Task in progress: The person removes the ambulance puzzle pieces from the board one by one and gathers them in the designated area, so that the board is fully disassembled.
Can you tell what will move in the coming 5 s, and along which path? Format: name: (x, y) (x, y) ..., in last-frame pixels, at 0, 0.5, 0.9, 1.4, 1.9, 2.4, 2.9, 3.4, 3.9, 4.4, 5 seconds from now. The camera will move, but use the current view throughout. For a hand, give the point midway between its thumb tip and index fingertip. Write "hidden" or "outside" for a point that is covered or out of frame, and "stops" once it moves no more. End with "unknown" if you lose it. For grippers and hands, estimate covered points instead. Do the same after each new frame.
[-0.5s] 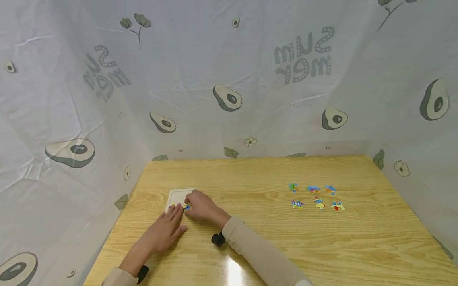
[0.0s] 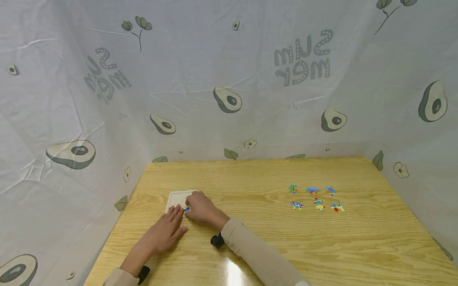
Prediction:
yellow puzzle piece with a blue wheel: (188, 209) (188, 209) (188, 209) (188, 209) (187, 209) (187, 209) (187, 208) (186, 208) (187, 208) (201, 198) (232, 192)
right hand: (191, 209) (192, 210) (192, 210) (193, 210) (192, 210) (192, 210) (192, 208) (194, 206) (194, 205) (207, 196) (238, 190)

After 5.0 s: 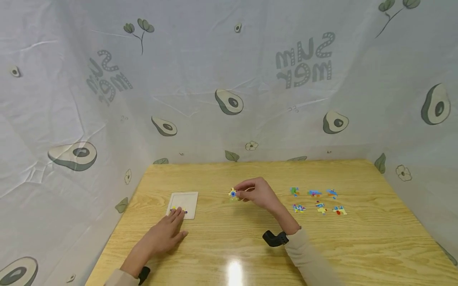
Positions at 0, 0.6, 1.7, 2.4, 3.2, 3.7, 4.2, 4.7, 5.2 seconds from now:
yellow puzzle piece with a blue wheel: (233, 194) (282, 192) (337, 215) (351, 226) stops
right hand: (240, 192) (289, 190) (344, 213) (358, 224) (356, 224) (356, 226) (355, 204) (314, 173) (251, 178)

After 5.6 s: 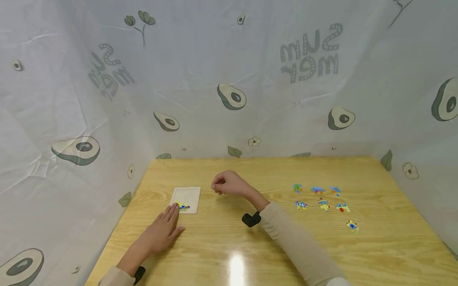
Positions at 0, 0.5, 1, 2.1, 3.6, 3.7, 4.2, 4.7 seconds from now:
wide yellow and blue puzzle piece with dark tabs: (184, 207) (184, 207) (183, 207) (183, 207) (182, 207) (185, 206) (199, 201) (221, 197)
right hand: (217, 189) (191, 203) (189, 208) (189, 207) (191, 205) (192, 204) (206, 198) (229, 193)

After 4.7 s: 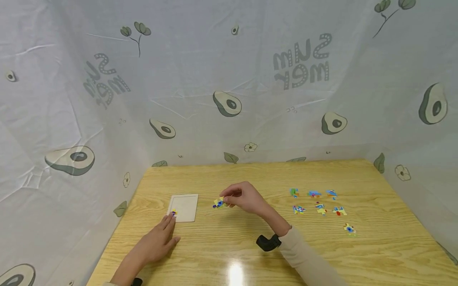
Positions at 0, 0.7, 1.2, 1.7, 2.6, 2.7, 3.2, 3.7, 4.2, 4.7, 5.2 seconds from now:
wide yellow and blue puzzle piece with dark tabs: (219, 203) (267, 200) (296, 202) (315, 214) (330, 227) stops
right hand: (227, 199) (275, 195) (304, 199) (322, 209) (337, 224) (337, 224) (337, 225) (336, 226) (329, 211) (291, 188) (237, 189)

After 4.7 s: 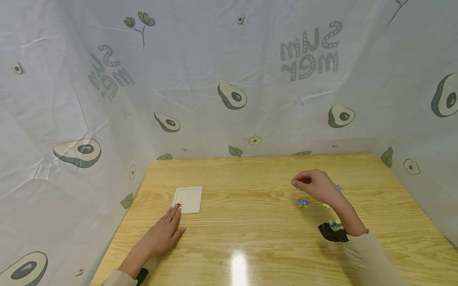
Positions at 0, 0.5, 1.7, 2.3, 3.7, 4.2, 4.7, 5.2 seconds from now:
yellow corner puzzle piece with a purple-blue patch: (179, 206) (179, 206) (179, 206) (180, 206) (177, 205) (179, 197) (199, 184) (238, 178)
right hand: (296, 183) (242, 183) (183, 201) (184, 206) (183, 201) (185, 193) (206, 181) (245, 176)

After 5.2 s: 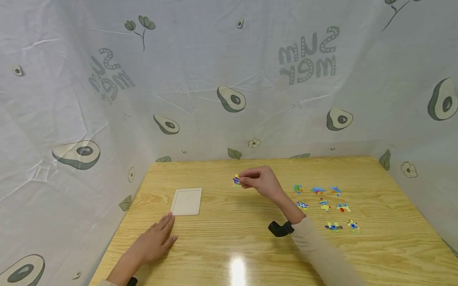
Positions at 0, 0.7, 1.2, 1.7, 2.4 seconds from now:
yellow corner puzzle piece with a purple-blue patch: (237, 180) (290, 195) (307, 216) (307, 222) (307, 221)
right hand: (244, 179) (298, 192) (313, 213) (313, 219) (313, 220)

